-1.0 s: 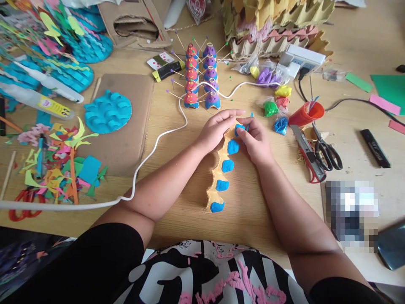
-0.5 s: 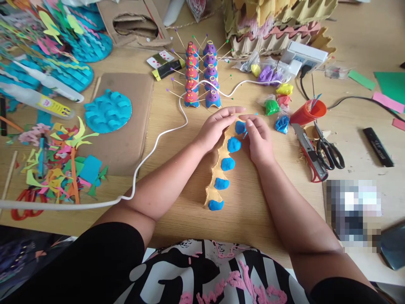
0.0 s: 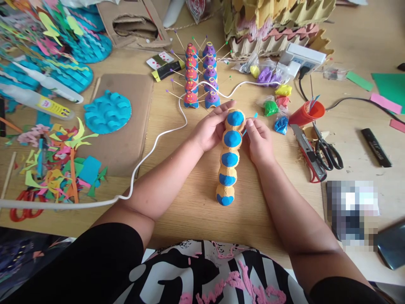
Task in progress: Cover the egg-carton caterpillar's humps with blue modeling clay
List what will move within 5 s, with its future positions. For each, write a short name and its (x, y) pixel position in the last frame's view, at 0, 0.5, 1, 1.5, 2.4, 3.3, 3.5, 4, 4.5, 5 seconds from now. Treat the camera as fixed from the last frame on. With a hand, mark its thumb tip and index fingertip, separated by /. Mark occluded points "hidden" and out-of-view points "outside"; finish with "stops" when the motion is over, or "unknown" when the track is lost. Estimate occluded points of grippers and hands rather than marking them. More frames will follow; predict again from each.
yellow egg-carton caterpillar with blue clay humps: (230, 160) (232, 163) (233, 166) (234, 166) (237, 164) (223, 164) (222, 164) (213, 162) (209, 160) (205, 158)
left hand: (228, 109)/(233, 98) (232, 113)/(239, 104) (233, 112)/(238, 104) (235, 115)/(240, 105) (234, 115)/(240, 106) (229, 113)/(235, 106) (228, 114)/(235, 105) (228, 113)/(235, 102) (229, 113)/(235, 99) (225, 106)/(234, 100)
right hand: (247, 118)/(241, 127) (249, 120)/(244, 129) (249, 119)/(244, 129) (250, 118)/(243, 131) (250, 118)/(242, 128) (232, 131)/(235, 118) (232, 131)/(235, 119) (232, 132)/(235, 119) (232, 131)/(235, 122) (233, 132)/(231, 119)

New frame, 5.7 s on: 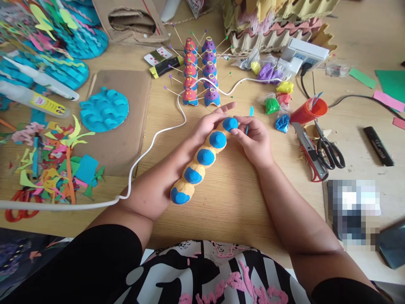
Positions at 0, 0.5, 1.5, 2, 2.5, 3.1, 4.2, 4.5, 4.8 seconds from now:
yellow egg-carton caterpillar with blue clay humps: (205, 157) (206, 158) (211, 161) (212, 161) (213, 163) (221, 160) (213, 156) stops
thin blue sculpting tool: (249, 121) (249, 121) (250, 121) (252, 117) (247, 117) (244, 127) (256, 123) (258, 121) (254, 127)
left hand: (229, 111)/(233, 100) (231, 111)/(234, 104) (232, 114)/(239, 104) (236, 113)/(243, 103) (237, 116)/(243, 106) (231, 108)/(238, 96) (226, 103)/(228, 92) (226, 104)/(229, 96) (227, 104)/(227, 92)
right hand: (230, 130)/(232, 121) (229, 130)/(233, 121) (242, 123)/(241, 121) (238, 123)/(238, 121) (240, 122)/(239, 125) (249, 116)/(240, 116) (254, 114)/(252, 106) (265, 110)/(245, 118) (243, 119)/(238, 123)

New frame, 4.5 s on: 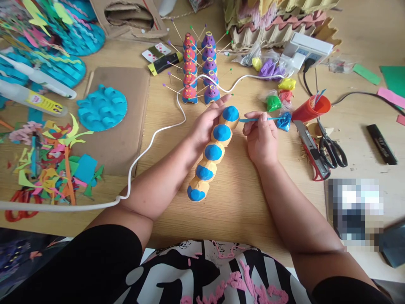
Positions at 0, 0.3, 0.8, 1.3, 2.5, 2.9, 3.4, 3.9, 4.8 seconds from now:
right hand: (268, 108)/(246, 116) (245, 117)/(240, 121) (241, 120)/(244, 125) (239, 123)/(241, 125) (241, 121)/(242, 125) (240, 122)/(242, 124) (239, 122)/(241, 125) (241, 122)/(242, 125) (246, 120)/(245, 121)

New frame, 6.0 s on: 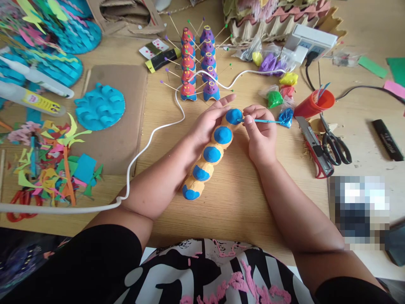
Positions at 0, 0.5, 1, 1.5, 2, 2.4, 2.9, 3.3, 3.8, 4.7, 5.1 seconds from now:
left hand: (228, 100)/(230, 88) (232, 104)/(236, 87) (223, 95)/(231, 91) (225, 92)/(229, 84) (223, 89)/(230, 87) (230, 101)/(229, 86) (231, 104)/(234, 88) (230, 102)/(231, 89) (228, 98)/(231, 89) (228, 103)/(232, 91) (232, 104)/(236, 90)

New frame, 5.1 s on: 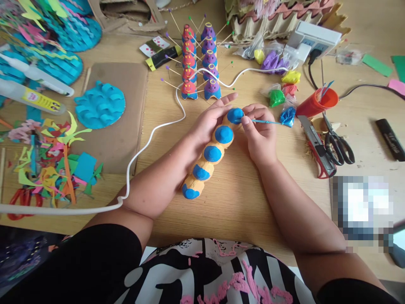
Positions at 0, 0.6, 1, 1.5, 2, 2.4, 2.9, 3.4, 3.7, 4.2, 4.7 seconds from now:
yellow egg-carton caterpillar with blue clay humps: (213, 154) (211, 153) (211, 153) (212, 153) (214, 153) (223, 156) (231, 158) (234, 159) stops
thin blue sculpting tool: (258, 122) (258, 123) (257, 124) (265, 119) (270, 127) (264, 127) (266, 125) (268, 126) (271, 127) hidden hidden
left hand: (233, 103)/(238, 88) (224, 93)/(232, 83) (232, 101)/(233, 85) (222, 93)/(228, 89) (230, 99)/(228, 84) (233, 101)/(232, 82) (234, 104)/(238, 88) (235, 104)/(239, 92) (238, 106)/(239, 92) (242, 107)/(243, 96) (246, 109)/(245, 98)
right hand: (242, 119)/(242, 121) (242, 119)/(243, 123) (238, 120)/(241, 123) (252, 114)/(249, 117) (262, 105)/(250, 112) (249, 112)/(254, 122) (251, 110)/(257, 121) (251, 113)/(259, 122) (255, 110)/(258, 122) (256, 107)/(258, 120) (253, 112)/(259, 120)

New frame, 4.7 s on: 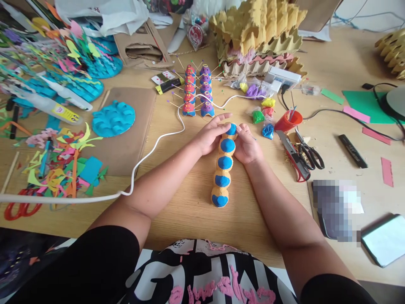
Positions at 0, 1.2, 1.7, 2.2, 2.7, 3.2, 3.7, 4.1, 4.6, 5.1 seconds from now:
yellow egg-carton caterpillar with blue clay humps: (225, 164) (226, 162) (223, 159) (218, 159) (217, 157) (220, 156) (215, 161) (221, 161) stops
thin blue sculpting tool: hidden hidden (245, 137) (241, 138) (239, 137) (241, 137) (232, 139) (244, 137) (246, 133) hidden
left hand: (232, 123)/(232, 115) (230, 121)/(232, 114) (227, 117)/(231, 116) (226, 116)/(231, 116) (215, 111)/(228, 113) (220, 110)/(225, 118) (216, 134)/(223, 126) (217, 133)/(224, 123) (215, 129)/(222, 119) (217, 131)/(222, 120)
right hand: (237, 125)/(243, 132) (237, 123)/(243, 131) (229, 126)/(241, 134) (225, 129)/(229, 116) (222, 130)/(225, 120) (226, 128)/(228, 121) (220, 135)/(222, 128) (235, 123)/(229, 126) (237, 121)/(237, 122) (249, 142)/(243, 138)

